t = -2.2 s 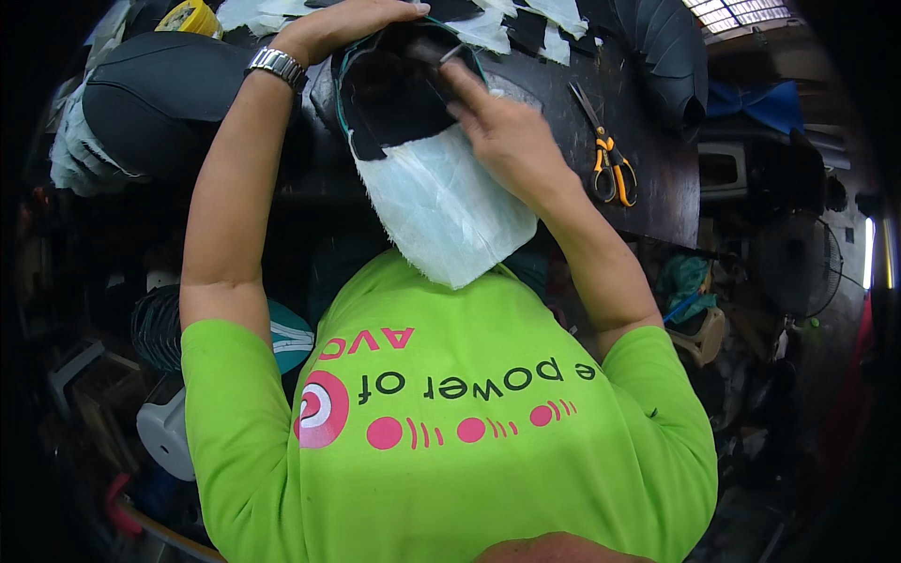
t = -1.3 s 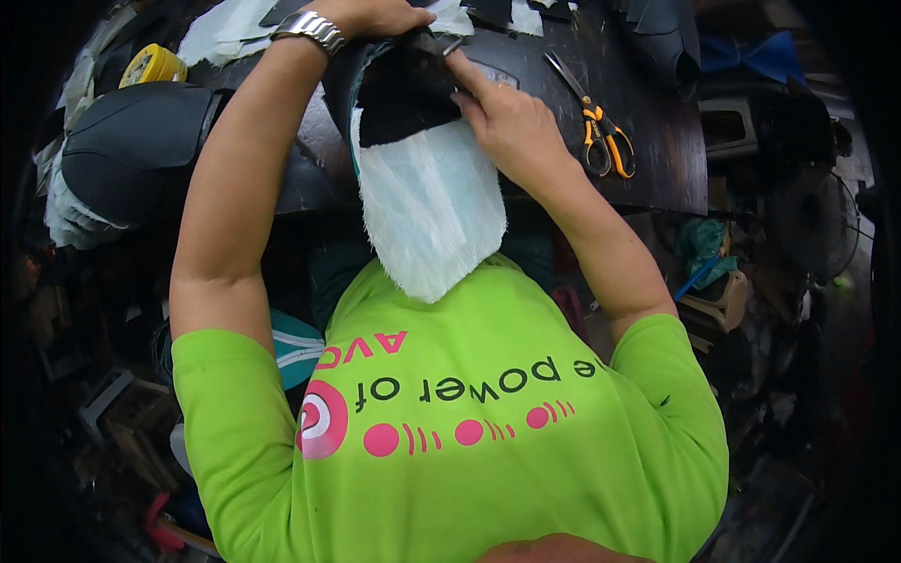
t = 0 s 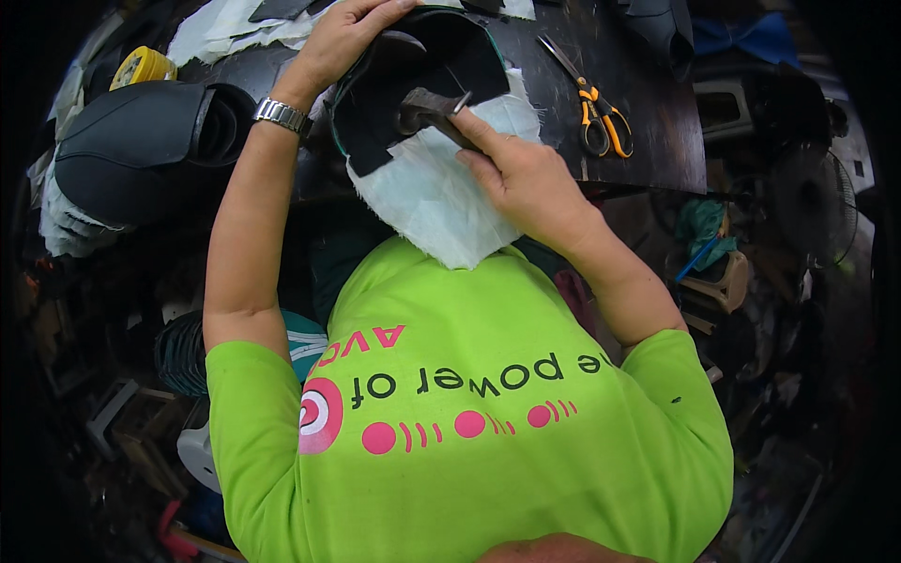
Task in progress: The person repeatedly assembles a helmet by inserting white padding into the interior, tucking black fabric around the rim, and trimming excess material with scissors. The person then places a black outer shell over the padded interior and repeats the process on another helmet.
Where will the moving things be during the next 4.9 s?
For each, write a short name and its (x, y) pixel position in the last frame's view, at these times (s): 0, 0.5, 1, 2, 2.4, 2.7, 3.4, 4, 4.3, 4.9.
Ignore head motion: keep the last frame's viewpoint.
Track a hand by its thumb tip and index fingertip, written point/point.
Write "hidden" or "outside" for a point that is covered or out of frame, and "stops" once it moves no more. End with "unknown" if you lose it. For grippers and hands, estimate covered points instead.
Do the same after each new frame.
black shoe upper with white lining: (429, 127) (440, 127) (453, 119) (417, 84) (219, 111) (172, 144) (163, 146) (141, 156) (124, 157) (129, 155)
claw hammer: (450, 127) (441, 64) (546, 147) (654, 130) stops
left hand: (401, 8)/(408, 9) (385, 21)/(396, 12) (410, 17)/(400, 8) (330, 140)/(313, 103) (103, 188)/(169, 90) (118, 153)/(104, 148) (116, 157)/(100, 173) (83, 184)/(74, 200) (81, 178)/(61, 201) (246, 139)/(259, 149)
right hand: (463, 157)/(447, 104) (437, 111)/(428, 59) (547, 177)/(552, 132) (437, 205)/(448, 155) (391, 200)/(378, 171) (295, 174)/(274, 163) (286, 154)/(249, 110) (233, 170)/(189, 87) (219, 167)/(172, 95) (647, 78)/(661, 68)

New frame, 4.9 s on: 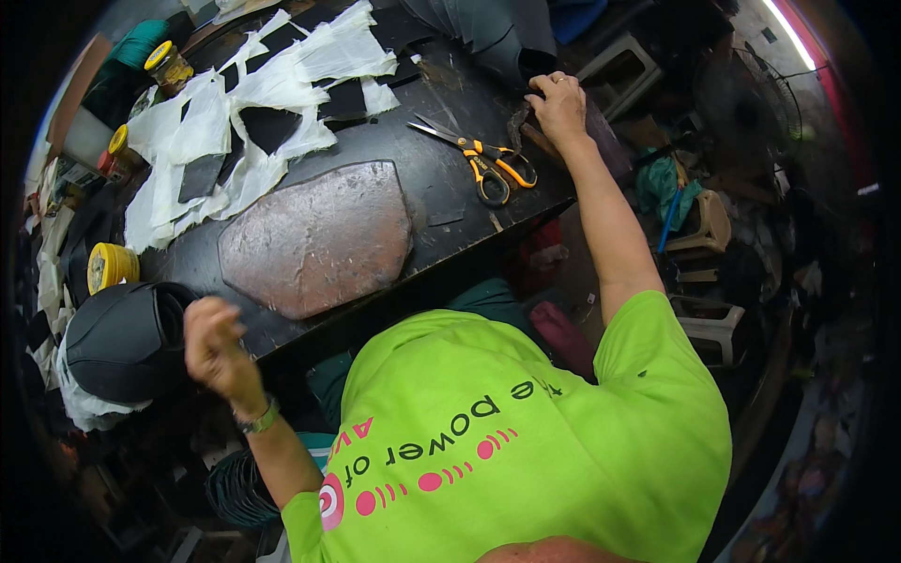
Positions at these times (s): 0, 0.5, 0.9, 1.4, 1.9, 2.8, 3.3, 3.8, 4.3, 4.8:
orange and black scissors: (474, 151) (474, 151) (474, 151) (474, 151) (480, 145) (463, 260) (498, 267) (469, 268) (466, 273) (469, 224)
black shoe upper with teal interior: (514, 42) (456, 197) (331, 213) (338, 217) (338, 220) (341, 245) (337, 248) (338, 250) (345, 249) (325, 250)
left hand: (215, 318)/(228, 320) (352, 265)/(283, 179) (312, 252)/(253, 223) (310, 288)/(313, 268) (370, 248)/(386, 219) (369, 247)/(367, 243) (380, 235)/(371, 232) (390, 235)/(382, 233) (393, 229)/(385, 226) (414, 310)/(421, 276)
right hand: (527, 95)/(534, 78) (536, 66)/(495, 41) (345, 250)/(323, 199) (380, 265)/(360, 246) (508, 168)/(502, 146) (505, 284)/(475, 249) (518, 313)/(507, 260) (497, 314)/(485, 258) (492, 302)/(474, 269) (480, 267)/(475, 226)

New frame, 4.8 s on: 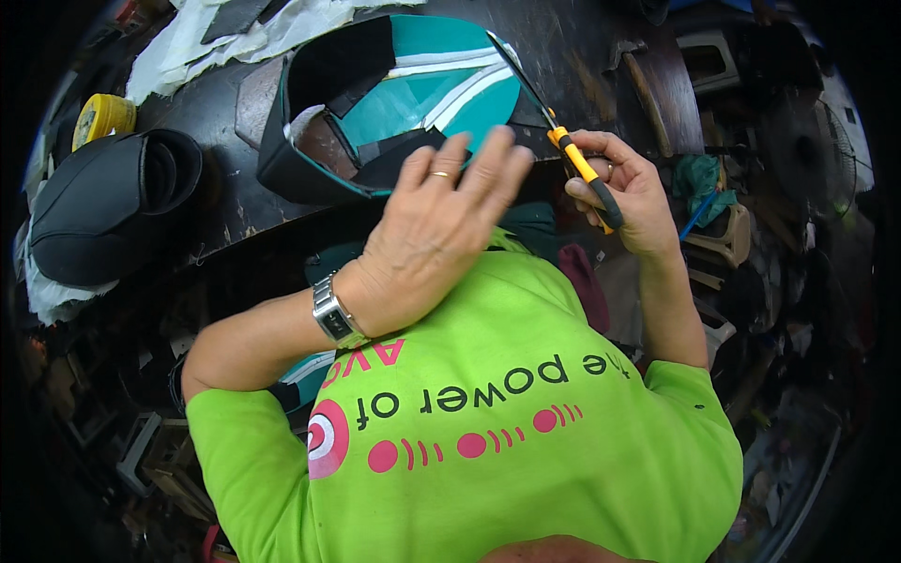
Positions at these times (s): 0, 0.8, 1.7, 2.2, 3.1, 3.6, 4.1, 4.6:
orange and black scissors: (559, 137) (462, 75) (484, 211) (473, 193) (447, 157) (452, 163) (450, 167) (486, 115)
black shoe upper with teal interior: (387, 110) (325, 116) (330, 118) (314, 124) stops
left hand: (480, 210)/(500, 172) (375, 161)/(384, 134) (367, 129)/(363, 117) (362, 148)/(359, 136) (367, 175)/(372, 154) (370, 183)/(375, 165) (389, 222)/(388, 209) (264, 79)/(264, 26)
right hand: (561, 186)/(562, 141) (457, 130)/(471, 77) (516, 251)/(490, 208) (530, 211)/(474, 207) (509, 180)/(463, 187) (504, 198)/(468, 187) (495, 219)/(469, 184) (476, 177)/(479, 115)

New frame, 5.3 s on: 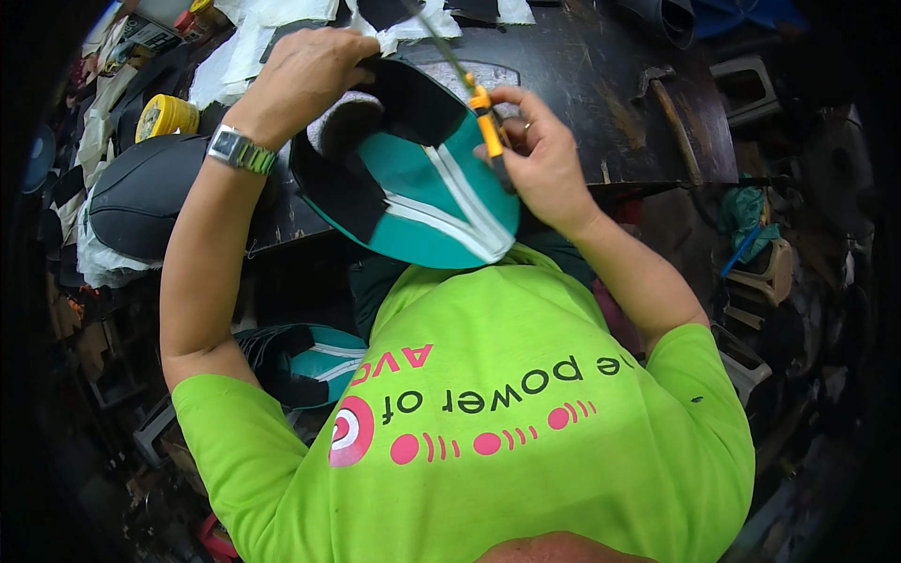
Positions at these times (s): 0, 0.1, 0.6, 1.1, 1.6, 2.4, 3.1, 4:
orange and black scissors: (480, 101) (502, 75) (490, 52) (490, 54) (487, 51) (574, 121) (559, 153) (566, 169)
black shoe upper with teal interior: (405, 162) (422, 167) (436, 162) (437, 154) (443, 156) (460, 162) (463, 157) (454, 139)
left hand: (358, 73)/(372, 50) (366, 88)/(386, 61) (434, 82)/(440, 75) (443, 71)/(477, 53) (450, 73)/(456, 69) (439, 110)/(448, 100) (459, 96)/(466, 86) (405, 210)/(431, 188)
right hand: (473, 147)/(483, 96) (487, 130)/(496, 81) (481, 101)/(487, 59) (492, 89)/(489, 56) (493, 90)/(491, 56) (590, 158)/(583, 106) (584, 185)/(569, 142) (573, 217)/(568, 174)

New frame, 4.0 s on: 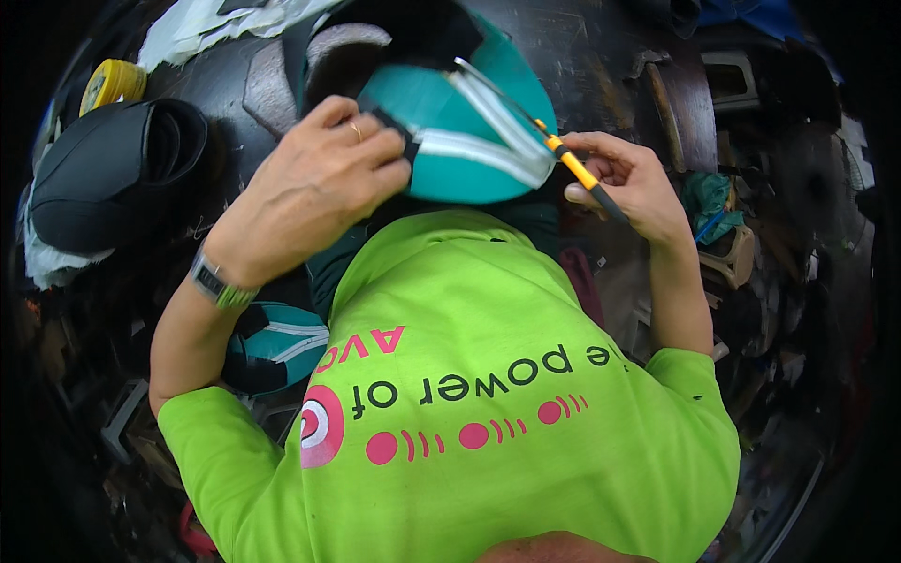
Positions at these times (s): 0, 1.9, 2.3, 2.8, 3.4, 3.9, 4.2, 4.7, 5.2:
orange and black scissors: (553, 144) (491, 176) (490, 160) (500, 161) (493, 173) (505, 157) (493, 150) (496, 145) (598, 56)
black shoe upper with teal interior: (429, 101) (438, 70) (439, 71) (436, 70) (433, 73) (435, 69) (431, 70) (431, 70) (427, 86)
left hand: (372, 180)/(404, 156) (380, 120)/(373, 92) (384, 118)/(390, 73) (381, 112)/(381, 94) (385, 128)/(388, 111) (379, 129)/(384, 109) (379, 133)/(384, 112) (379, 134)/(384, 115) (368, 124)/(370, 112)
right hand: (558, 195)/(553, 149) (517, 204)/(501, 183) (539, 171)/(495, 176) (551, 171)/(503, 180) (525, 206)/(513, 182) (555, 167)/(516, 168) (539, 165)/(511, 166) (532, 175)/(509, 155) (591, 99)/(605, 55)

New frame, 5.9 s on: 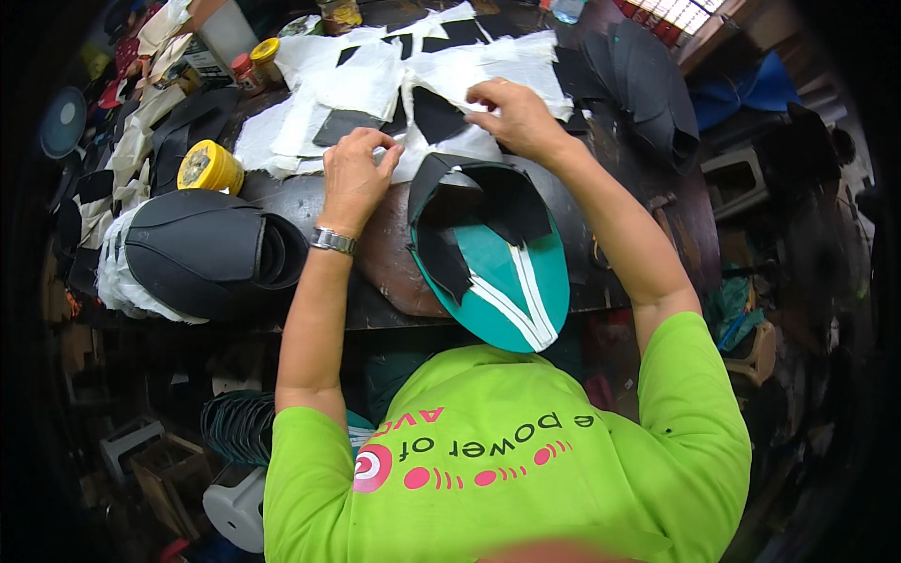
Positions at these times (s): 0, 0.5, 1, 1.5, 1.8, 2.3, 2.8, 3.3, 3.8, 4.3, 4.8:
black shoe upper with teal interior: (487, 246) (487, 246) (487, 246) (470, 233) (448, 218) (459, 220) (459, 220) (459, 220) (457, 227) (455, 232) (462, 235)
black and white fabric lining piece: (352, 110) (348, 122) (381, 51) (566, 206) (510, 294) (481, 322) (480, 303) (467, 267) stops
left hand: (392, 149)/(381, 142) (353, 166)/(319, 137) (376, 162)/(351, 138) (421, 242)/(389, 161) (443, 202)/(445, 169) (441, 335)/(438, 320) (436, 324)/(425, 303) (430, 262)/(442, 248) (426, 263)/(431, 253) (427, 257)/(429, 245) (430, 260)/(433, 243)
right hand: (466, 120)/(468, 102) (370, 148)/(351, 135) (422, 39)/(430, 40) (609, 180)/(592, 147) (554, 265)/(539, 222) (529, 305)/(528, 293) (533, 303)/(523, 280) (509, 259)/(492, 235) (505, 241)/(493, 222) (505, 243)/(494, 228) (496, 245)/(492, 231)

